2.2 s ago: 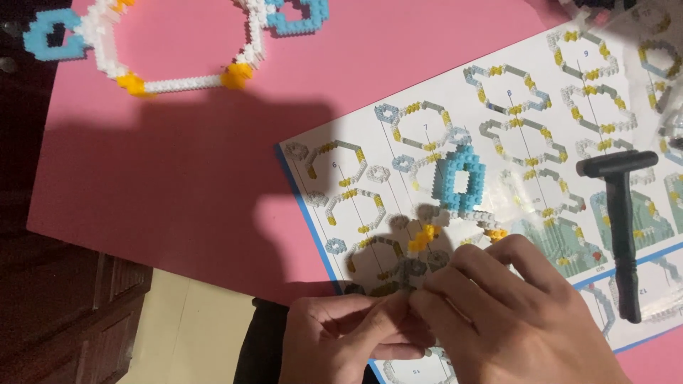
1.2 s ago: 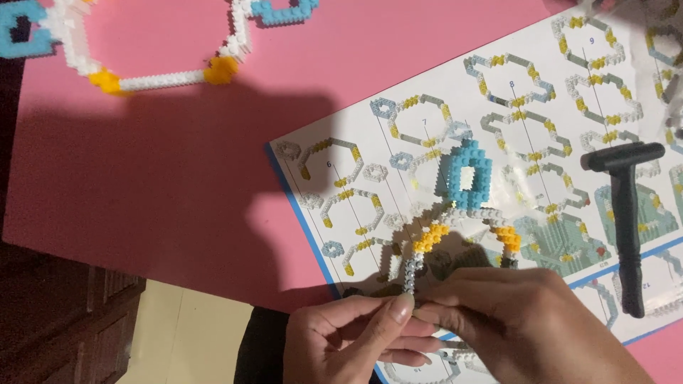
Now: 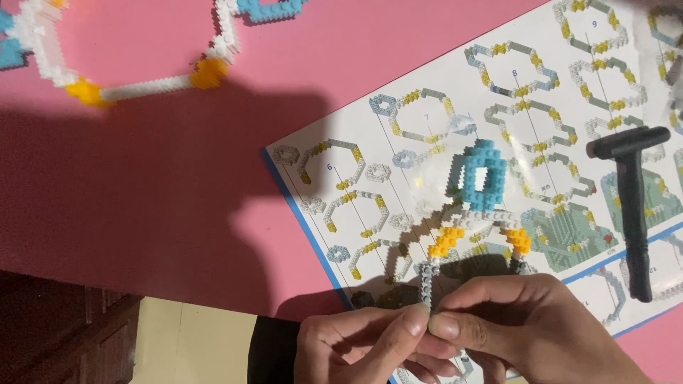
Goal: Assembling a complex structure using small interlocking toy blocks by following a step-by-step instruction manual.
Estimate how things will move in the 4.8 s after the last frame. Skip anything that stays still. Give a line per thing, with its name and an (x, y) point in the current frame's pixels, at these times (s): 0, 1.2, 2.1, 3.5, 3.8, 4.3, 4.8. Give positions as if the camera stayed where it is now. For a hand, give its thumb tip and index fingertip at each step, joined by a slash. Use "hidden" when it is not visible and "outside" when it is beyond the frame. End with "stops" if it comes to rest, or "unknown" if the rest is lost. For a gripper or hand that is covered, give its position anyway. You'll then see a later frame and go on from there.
open block ring with one blue loop: (480, 219) (488, 227) (487, 226) (487, 230) stops
left hand: (476, 310)/(470, 309) (444, 288)/(441, 290) (452, 289)/(448, 289) (453, 289)/(447, 288) (447, 289)/(441, 288) stops
right hand: (524, 231)/(526, 228) (540, 261)/(540, 259) (546, 255)/(546, 253) (548, 234)/(549, 234) (551, 225)/(552, 225) (546, 221)/(547, 222) (550, 219)/(550, 218)

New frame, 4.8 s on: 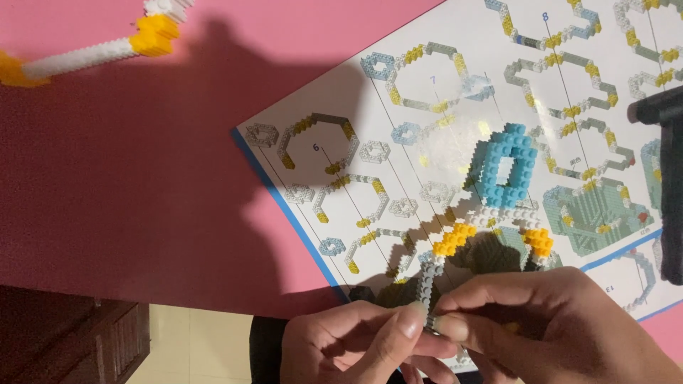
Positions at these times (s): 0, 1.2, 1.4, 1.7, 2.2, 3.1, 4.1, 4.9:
open block ring with one blue loop: (499, 218) (469, 178) (470, 177) (468, 177) (468, 178) (460, 206) (499, 162) (512, 192)
left hand: (455, 282)/(446, 277) (450, 290)/(440, 275) (444, 294)/(436, 278) (461, 292)/(449, 270) (427, 353)/(408, 302) (418, 279)/(436, 227) (386, 256)/(335, 139) (402, 252)/(341, 142)

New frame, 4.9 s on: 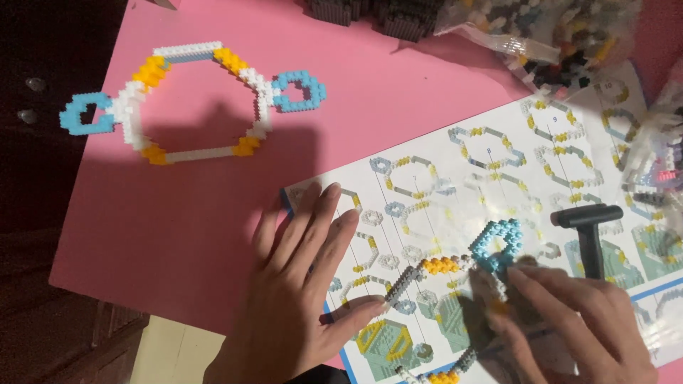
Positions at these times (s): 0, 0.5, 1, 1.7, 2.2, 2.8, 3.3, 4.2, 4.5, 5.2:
open block ring with one blue loop: (472, 269) (429, 287) (425, 291) (489, 301) (499, 290) (489, 294) stops
left hand: (388, 302)/(354, 216) (384, 300)/(356, 211) (375, 295)/(352, 214) (387, 345)/(363, 223) (383, 342)/(361, 224) (377, 313)/(358, 223) (379, 301)/(358, 222) (379, 307)/(357, 217) (379, 318)/(358, 223) (386, 302)/(359, 217)
right hand: (493, 314)/(512, 274) (494, 344)/(474, 324) (457, 324)/(465, 295) (512, 323)/(536, 306) (424, 370)/(445, 273) (419, 354)/(445, 268) (399, 348)/(442, 262) (461, 346)/(486, 295) (464, 305)/(491, 261) (426, 327)/(437, 247)

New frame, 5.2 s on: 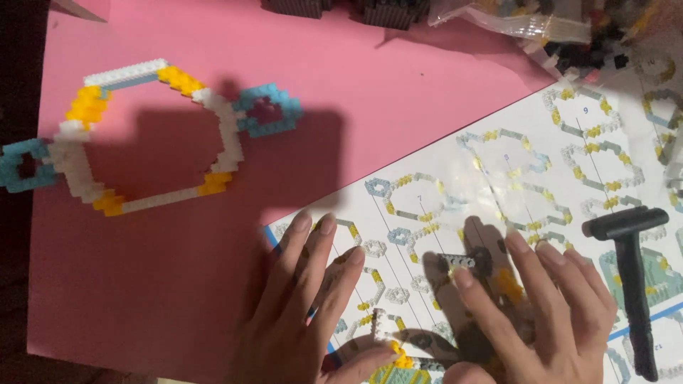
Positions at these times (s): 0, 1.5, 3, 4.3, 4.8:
open block ring with one blue loop: (510, 304) (510, 304) (510, 304) (497, 361) (515, 377)
left hand: (401, 342)/(361, 250) (405, 351)/(369, 258) (445, 344)/(437, 314) (373, 343)/(375, 335) (361, 304)/(349, 285)
right hand: (451, 380)/(454, 273) outside (548, 351)/(556, 343) (496, 296)/(503, 268) (489, 343)/(488, 325)

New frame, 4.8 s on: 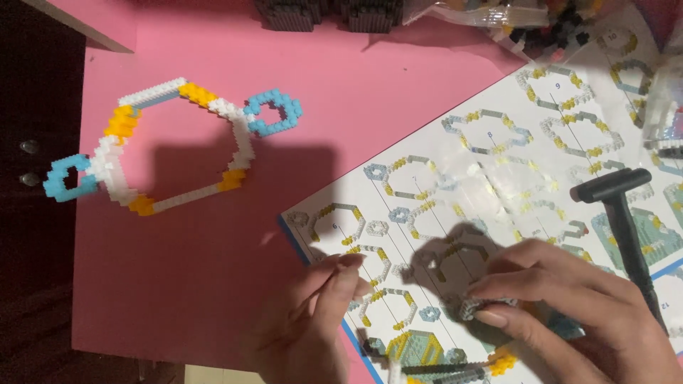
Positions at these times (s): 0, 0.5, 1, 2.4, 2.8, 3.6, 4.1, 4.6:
open block ring with one blue loop: (512, 341) (502, 356) (497, 360) (493, 353) (498, 355) stops
left hand: (359, 277)/(347, 261) (418, 283)/(414, 270) (454, 284)/(465, 306) (454, 285)/(463, 307) (456, 285)/(465, 313) (455, 283)/(462, 302) stops
right hand: (480, 305)/(479, 291) (481, 346)/(475, 330) (489, 308)/(474, 288) (469, 312)/(458, 289) (469, 309)/(448, 298) (474, 308)/(445, 290) (472, 308)/(444, 287) (464, 304)/(440, 293)

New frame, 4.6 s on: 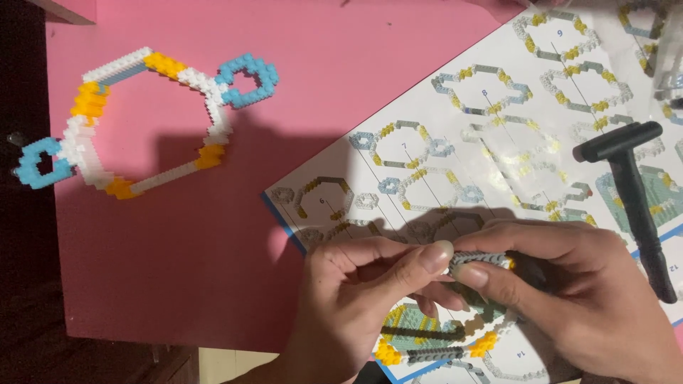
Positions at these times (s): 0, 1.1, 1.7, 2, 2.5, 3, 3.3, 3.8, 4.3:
open block ring with one blue loop: (496, 323) (504, 328) (486, 318) (505, 328) (502, 316) (484, 341) (471, 333) (491, 370) (544, 357)
gray block strip with yellow tip: hidden (464, 242) (469, 238) (451, 244) (382, 267) (386, 226) (380, 221) (385, 287) (309, 82)
left hand: (445, 253)/(459, 273) (445, 269)/(438, 259) (447, 260)/(432, 278) (430, 268)/(427, 294) (355, 259)/(346, 258) (353, 225)/(357, 235) (385, 234)/(359, 223) (399, 297)/(354, 286) (319, 220)/(282, 289)
right hand: (460, 273)/(434, 263) (485, 287)/(468, 222) (475, 294)/(500, 263) (497, 296)/(495, 269) (500, 287)/(499, 278) (474, 316)/(470, 286) (467, 300)/(465, 279) (485, 338)/(472, 329) (553, 315)/(533, 317)

